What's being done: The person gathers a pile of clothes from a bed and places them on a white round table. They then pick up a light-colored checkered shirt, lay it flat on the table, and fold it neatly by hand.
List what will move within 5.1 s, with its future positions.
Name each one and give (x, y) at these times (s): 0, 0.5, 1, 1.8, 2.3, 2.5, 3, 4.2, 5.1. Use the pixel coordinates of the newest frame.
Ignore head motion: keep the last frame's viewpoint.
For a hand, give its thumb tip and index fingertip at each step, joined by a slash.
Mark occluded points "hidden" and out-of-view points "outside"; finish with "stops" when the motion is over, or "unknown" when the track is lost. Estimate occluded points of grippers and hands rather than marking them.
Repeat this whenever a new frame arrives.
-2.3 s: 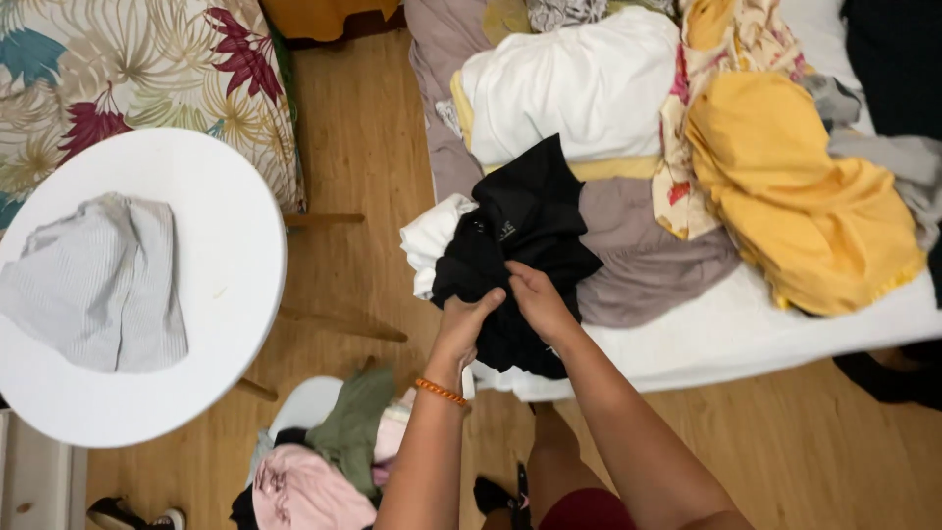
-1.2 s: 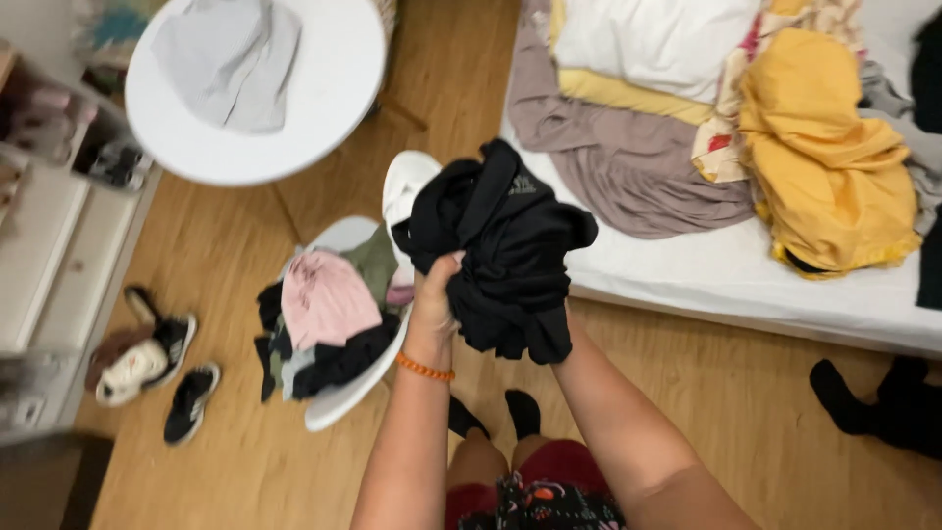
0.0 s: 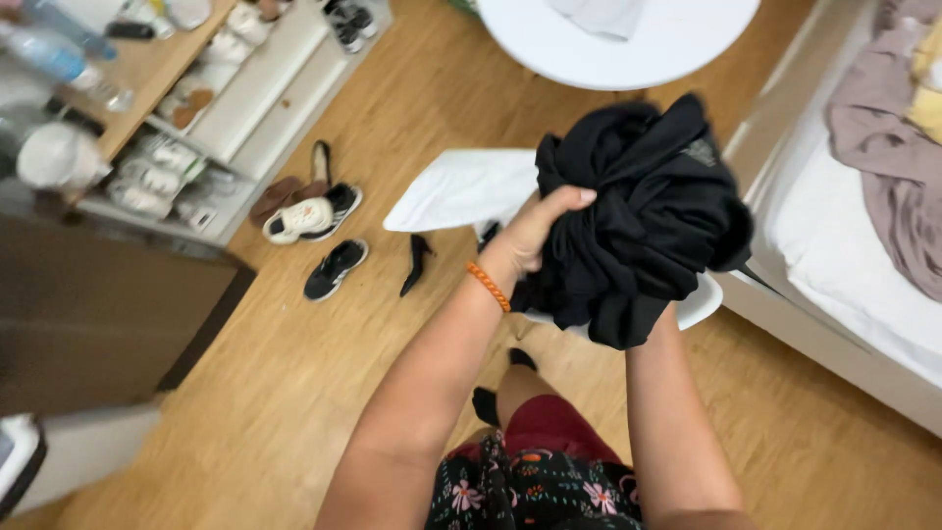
black garment: (636, 218) (595, 244) (595, 230) (595, 230) (595, 230) (595, 230) (595, 230) (616, 258) (607, 267)
white garment: (464, 191) (490, 198) (490, 198) (465, 181) (476, 128) (542, 118) (585, 164) hidden outside
left hand: (585, 195)/(602, 176) (544, 267)/(541, 237) (500, 240)/(497, 188) (422, 209)/(435, 195) (482, 167)/(507, 115) (523, 110)/(540, 102) (552, 157)/(562, 155) (543, 243)/(568, 221) (476, 119)/(508, 85)
right hand: (638, 263)/(666, 263) (579, 286)/(608, 269) (548, 278)/(552, 269) (475, 224)/(488, 228) (510, 157)/(523, 145) (526, 142)/(572, 126) (597, 169)/(619, 171) (562, 279)/(576, 279) (486, 119)/(513, 95)

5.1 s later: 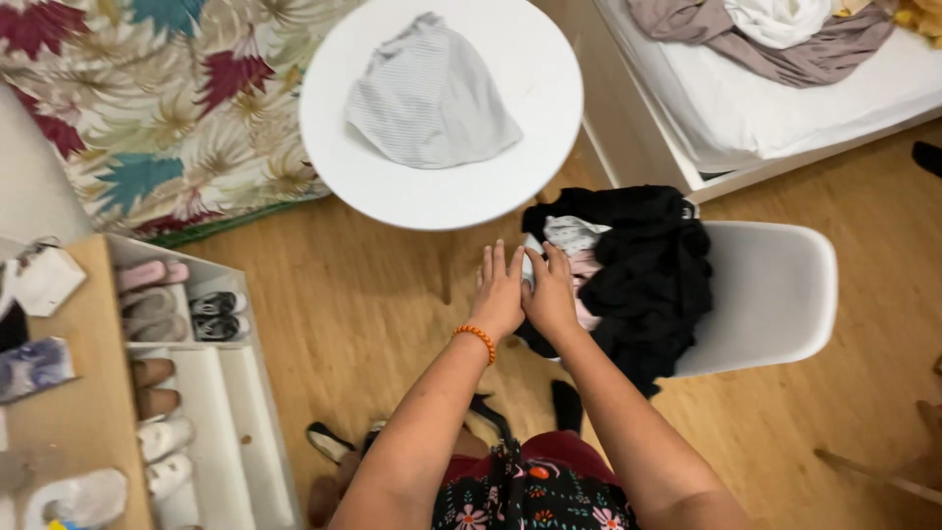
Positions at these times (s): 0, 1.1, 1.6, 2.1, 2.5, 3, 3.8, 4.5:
light checkered shirt: (430, 100) (430, 100) (430, 100) (408, 52) (323, 20) (365, 48) (405, 54) (412, 49)
left hand: (520, 292)/(518, 243) (366, 199)/(362, 163) (362, 114)/(354, 62) (354, 93)/(359, 92) (329, 18)/outside outside outside/(326, 11) (361, 73)/(361, 28)
right hand: (525, 283)/(529, 247) (400, 190)/(402, 155) (418, 141)/(417, 117) (387, 127)/(414, 80) (359, 29)/(364, 23) outside (488, 29)/(487, 39) (417, 139)/(449, 112)

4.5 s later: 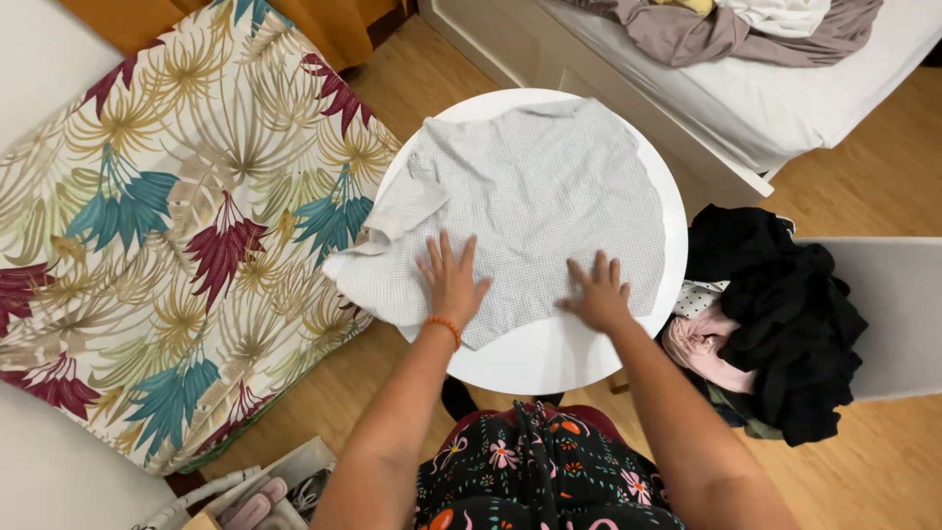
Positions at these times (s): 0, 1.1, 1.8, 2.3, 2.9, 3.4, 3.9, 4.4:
light checkered shirt: (515, 221) (545, 235) (526, 226) stops
left hand: (488, 276)/(470, 233) (476, 266)/(462, 231) (502, 279)/(481, 239) (497, 277)/(473, 234) (497, 280)/(471, 238) (496, 195)/(492, 166) (511, 186)/(498, 149) (528, 277)/(517, 238)
right hand: (557, 305)/(572, 260) (518, 341)/(533, 259) (523, 338)/(535, 255) (547, 322)/(555, 275) (550, 258)/(562, 222) (570, 168)/(577, 139) (554, 156)/(568, 129) (548, 293)/(548, 256)

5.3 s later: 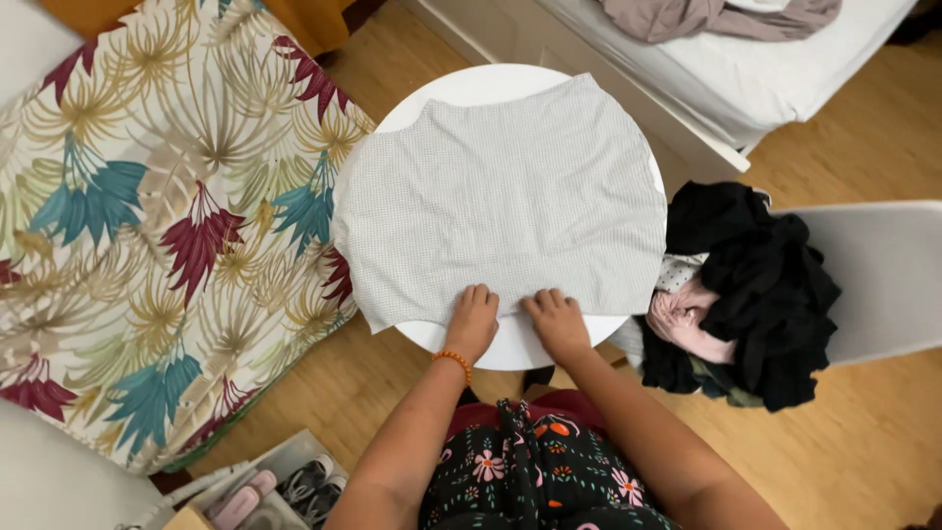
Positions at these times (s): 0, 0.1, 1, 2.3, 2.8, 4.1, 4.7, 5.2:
light checkered shirt: (500, 209) (502, 212) (498, 203) (494, 192) (484, 193) (484, 193) (488, 197) (480, 197)
left hand: (493, 319)/(495, 303) (487, 318)/(493, 308) (462, 298)/(466, 289) (459, 233)/(461, 220) (490, 262)/(478, 227) (409, 264)/(417, 237) (377, 287)/(362, 274) (356, 271)/(341, 260)
right hand: (540, 322)/(527, 302) (556, 321)/(543, 299) (610, 290)/(604, 287) (570, 233)/(556, 212) (512, 260)/(512, 227) (545, 260)/(551, 220) (424, 294)/(423, 254) (423, 298)/(421, 259)

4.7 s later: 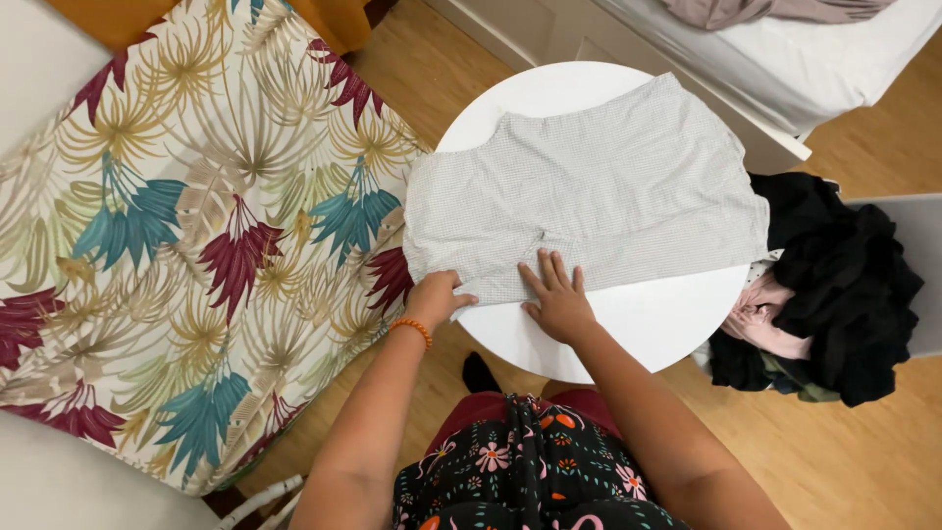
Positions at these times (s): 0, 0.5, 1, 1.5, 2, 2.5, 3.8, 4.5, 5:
light checkered shirt: (581, 199) (579, 201) (585, 185) (585, 185) (585, 185) (585, 185) (569, 196) (583, 210) (581, 220)
left hand: (475, 299)/(455, 287) (453, 285)/(434, 273) (530, 277)/(538, 245) (569, 278)/(556, 239) (560, 270)/(545, 232) (528, 196)/(529, 179) (507, 133)/(506, 123) (528, 204)/(528, 195) (538, 240)/(540, 234)
right hand: (526, 305)/(522, 263) (523, 309)/(518, 268) (555, 293)/(549, 253) (614, 267)/(616, 231) (671, 234)/(680, 196) (642, 170)/(635, 152) (646, 110)/(639, 99) (676, 170)/(672, 162) (686, 202)/(681, 195)

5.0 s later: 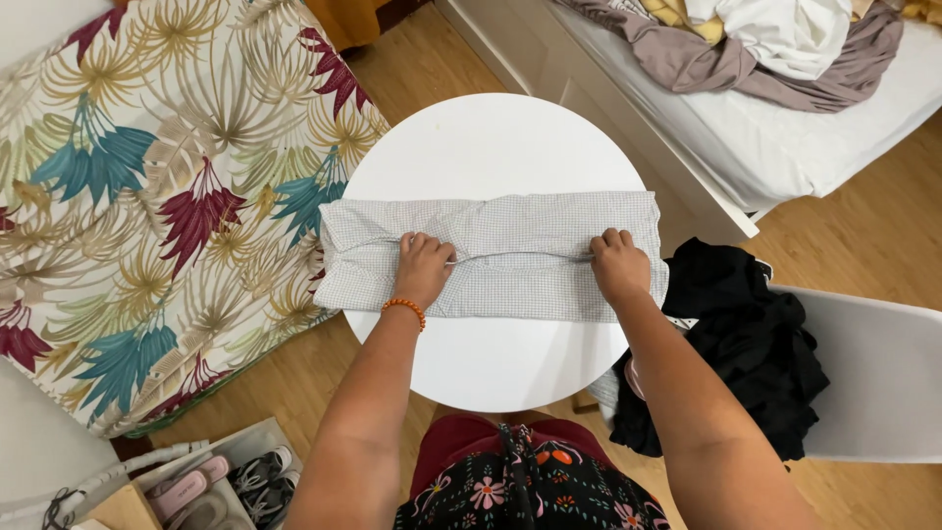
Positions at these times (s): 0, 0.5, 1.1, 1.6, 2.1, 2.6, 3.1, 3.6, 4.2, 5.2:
left hand: (448, 266)/(451, 261) (439, 279)/(445, 273) (478, 254)/(480, 241) (504, 261)/(493, 222) (509, 259)/(495, 219) (521, 271)/(506, 229) (520, 262)/(499, 223) (408, 258)/(407, 235) (392, 269)/(382, 213) (516, 296)/(515, 249)
right hand: (600, 259)/(597, 252) (590, 279)/(591, 274) (534, 274)/(534, 254) (510, 261)/(519, 228) (580, 246)/(585, 216) (539, 279)/(546, 247) (593, 275)/(608, 241) (472, 297)/(469, 255) (390, 291)/(413, 253) (599, 299)/(619, 278)

